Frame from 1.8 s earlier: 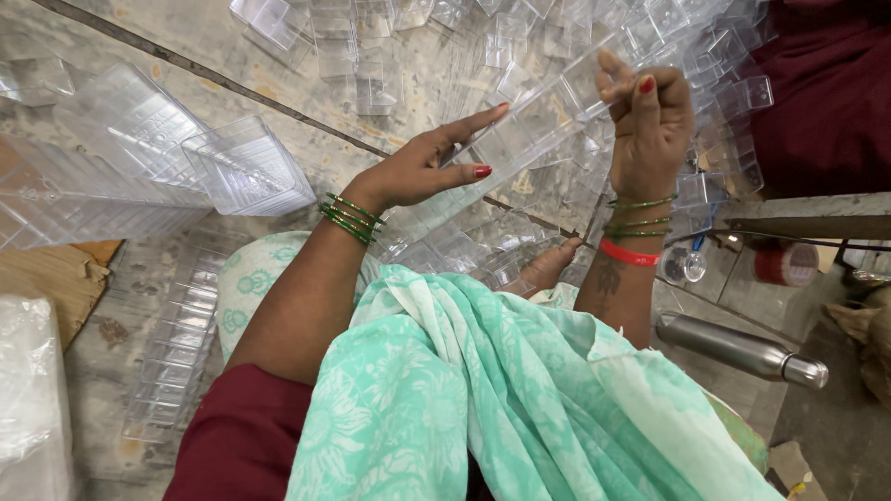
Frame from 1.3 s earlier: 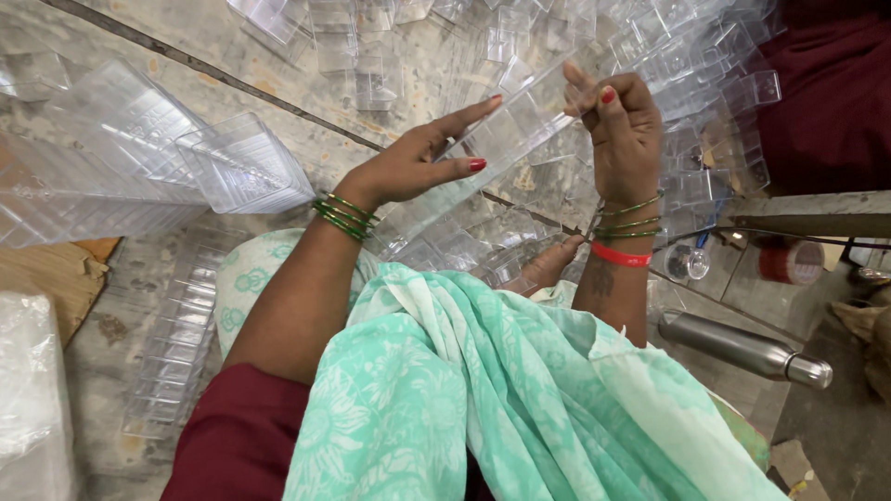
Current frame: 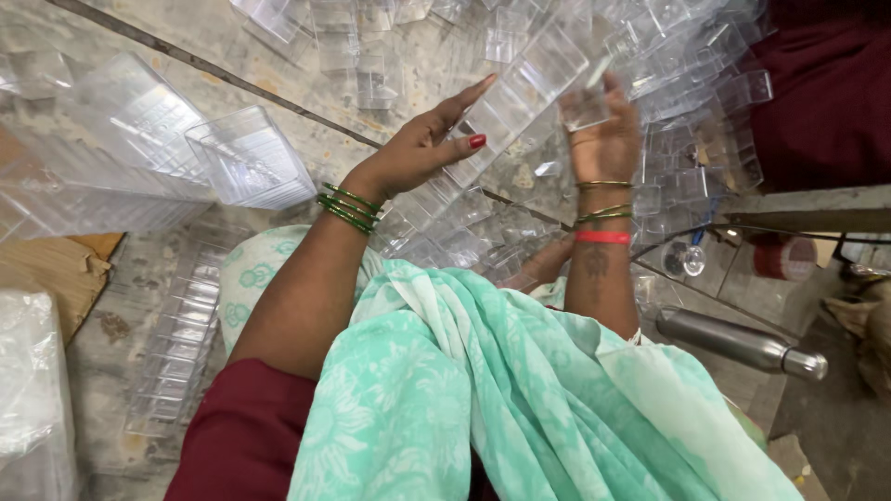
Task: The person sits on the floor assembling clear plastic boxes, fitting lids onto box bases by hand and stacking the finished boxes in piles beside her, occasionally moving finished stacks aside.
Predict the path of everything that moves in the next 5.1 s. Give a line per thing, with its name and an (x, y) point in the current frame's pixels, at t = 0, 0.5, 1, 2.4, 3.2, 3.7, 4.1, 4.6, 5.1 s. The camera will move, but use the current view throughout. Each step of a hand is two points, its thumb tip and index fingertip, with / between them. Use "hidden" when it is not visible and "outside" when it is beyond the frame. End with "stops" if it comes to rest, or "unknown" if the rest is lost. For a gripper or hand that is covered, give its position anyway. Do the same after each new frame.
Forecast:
long stack of clear plastic boxes: (480, 136) (512, 160) (510, 182) (471, 207) (461, 188) (468, 183) (462, 188) (454, 199) (436, 204)
left hand: (480, 145)/(492, 81) (484, 190)/(508, 127) (469, 236)/(495, 161) (423, 285)/(439, 209) (374, 272)/(347, 197) (388, 224)/(344, 198) (375, 227)/(352, 177) (416, 241)/(413, 204) (453, 223)/(413, 196)
right hand: (611, 100)/(609, 78) (633, 107)/(646, 101) (607, 173)/(627, 88) (564, 221)/(545, 166) (598, 146)/(549, 112) (581, 169)/(558, 118) (566, 173)/(550, 127) (565, 178)/(547, 133) (549, 193)/(539, 142)

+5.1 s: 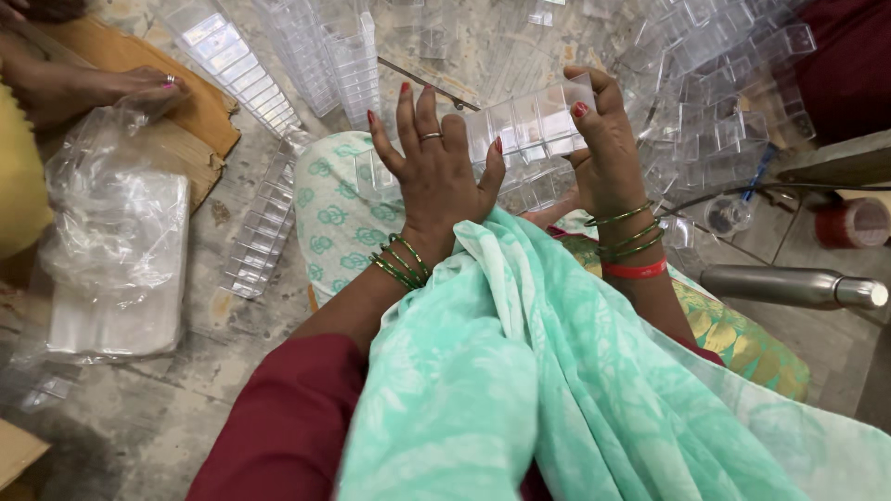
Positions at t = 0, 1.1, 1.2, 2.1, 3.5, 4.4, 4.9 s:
long stack of clear plastic boxes: (480, 139) (467, 105) (425, 104) (404, 33) (392, 50) stops
bunch of clear plastic boxes: (536, 188) (536, 188) (536, 188) (536, 188) (506, 162) (536, 135) (236, 198)
left hand: (493, 145)/(460, 120) (511, 146)/(478, 53) (477, 140)/(421, 40) (481, 210)/(452, 155) (481, 206)/(469, 132) (513, 160)/(525, 87) (439, 71)/outside
right hand: (579, 110)/(572, 71) (501, 136)/(465, 105) (434, 161)/(420, 135) (395, 135)/(396, 95) (521, 227)/(510, 149) (542, 194)/(549, 111) (441, 137)/outside

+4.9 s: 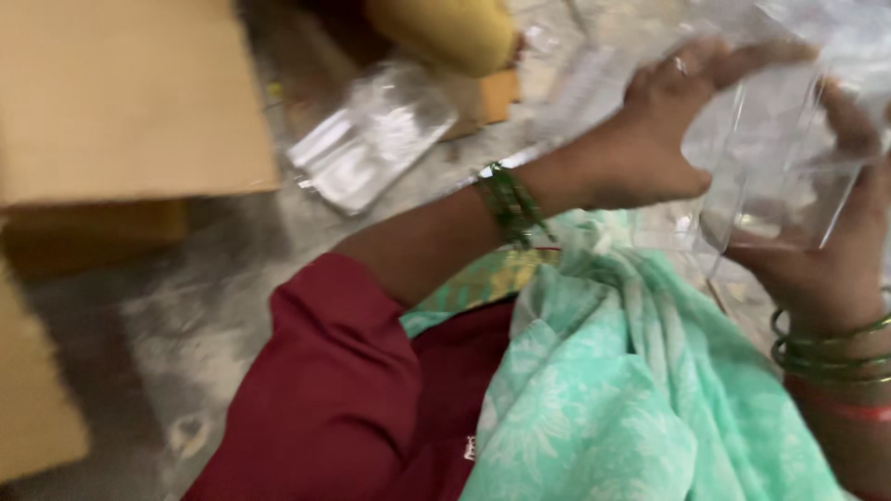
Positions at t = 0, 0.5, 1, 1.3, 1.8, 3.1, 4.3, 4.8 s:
left hand: (718, 180)/(788, 52) (208, 110)/(127, 44) (640, 172)/(654, 99) (625, 330)/(668, 269) (603, 307)/(607, 299) (398, 191)/(387, 161) (661, 259)/(694, 242) (369, 114)/(340, 58)

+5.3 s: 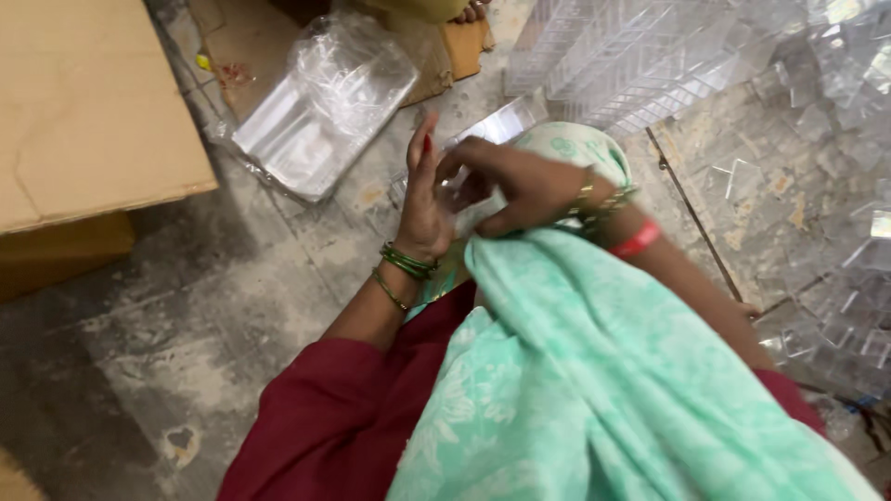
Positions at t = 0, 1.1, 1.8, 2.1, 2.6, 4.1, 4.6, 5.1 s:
small clear plastic box: (738, 181) (738, 181) (702, 194) (708, 203) hidden hidden hidden hidden
left hand: (419, 154)/(423, 125) (244, 149)/(264, 121) (265, 166)/(260, 131) (550, 180)/(533, 109) (402, 159)/(411, 103) unknown
right hand: (479, 230)/(440, 174) (617, 248)/(647, 208) (690, 190)/(724, 172) (662, 227)/(686, 166) (530, 267)/(526, 202) (846, 355)/(884, 343) (690, 313)/(739, 341) (689, 269)/(754, 275)

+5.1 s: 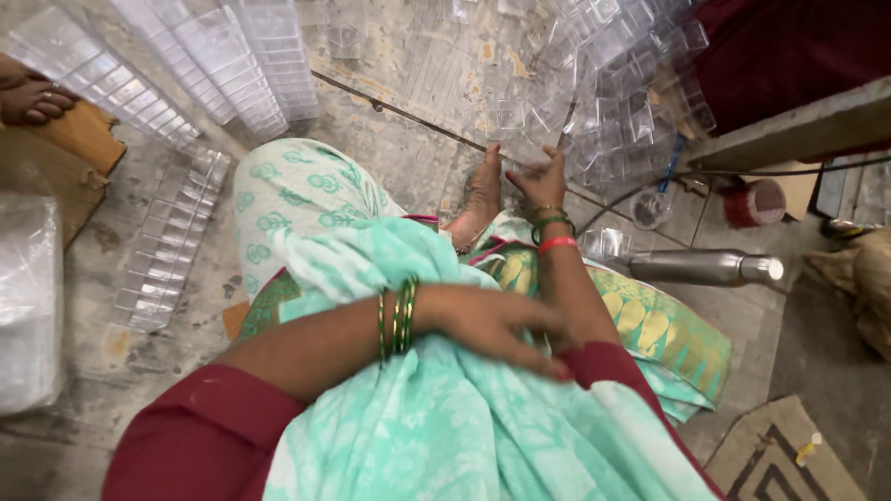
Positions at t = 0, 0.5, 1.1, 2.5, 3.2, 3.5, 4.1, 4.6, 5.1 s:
short stack of clear plastic boxes: (529, 156) (466, 169) (430, 146) (412, 140) (472, 188) (468, 195) (458, 184) (442, 175) (463, 172)
left hand: (554, 368)/(569, 348) (477, 183)/(475, 151) (411, 89)/(467, 120) (380, 93)/(427, 120) (464, 202)/(456, 165) (462, 203)/(451, 181) (460, 175)/(468, 144) (460, 168)/(461, 119) (467, 190)/(472, 133)
right hand: (502, 157)/(550, 125) (465, 193)/(469, 146) (526, 125)/(554, 88) (496, 122)/(542, 103) (490, 191)/(470, 158) (485, 189)/(469, 169) (513, 144)/(511, 118) (525, 158)/(529, 121) (498, 175)/(495, 126)

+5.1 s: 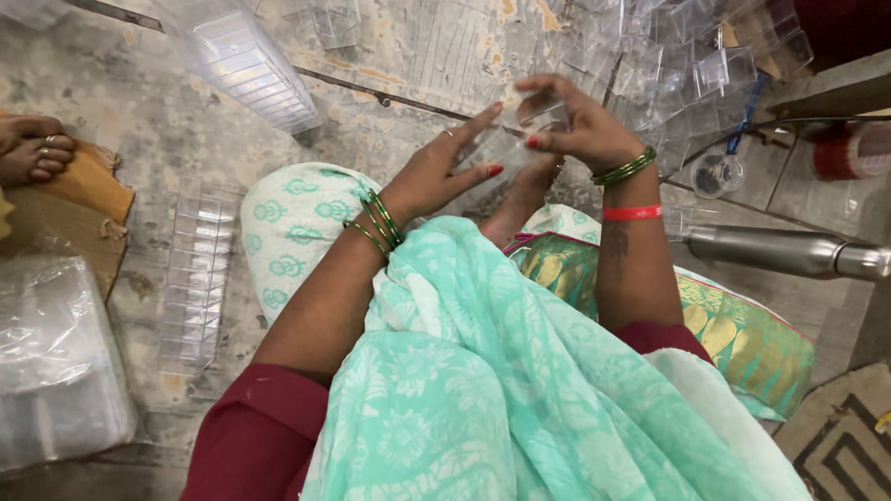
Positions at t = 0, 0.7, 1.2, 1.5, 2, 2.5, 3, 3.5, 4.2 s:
short stack of clear plastic boxes: (490, 153) (502, 164) (504, 157) (494, 163) (490, 151) (482, 162) (392, 84) (398, 103) (405, 132)
small clear plastic box: (669, 224) (669, 224) (669, 224) (669, 224) (669, 224) (669, 224) (661, 211) (670, 192) (504, 142)
left hand: (496, 175)/(497, 106) (494, 191)/(503, 123) (498, 179)/(498, 124) (493, 177)/(491, 132) (489, 163)/(484, 119) (491, 162)/(494, 104) (416, 92)/(387, 37) (409, 104)/(372, 39) (503, 130)/(498, 139)
right hand: (530, 151)/(523, 92) (537, 169)/(531, 114) (523, 139)/(511, 122) (507, 104)/(502, 97) (506, 76)/(512, 78) (534, 78)/(508, 70) (626, 223)/(673, 192) (639, 199)/(689, 192) (600, 146)/(624, 107)

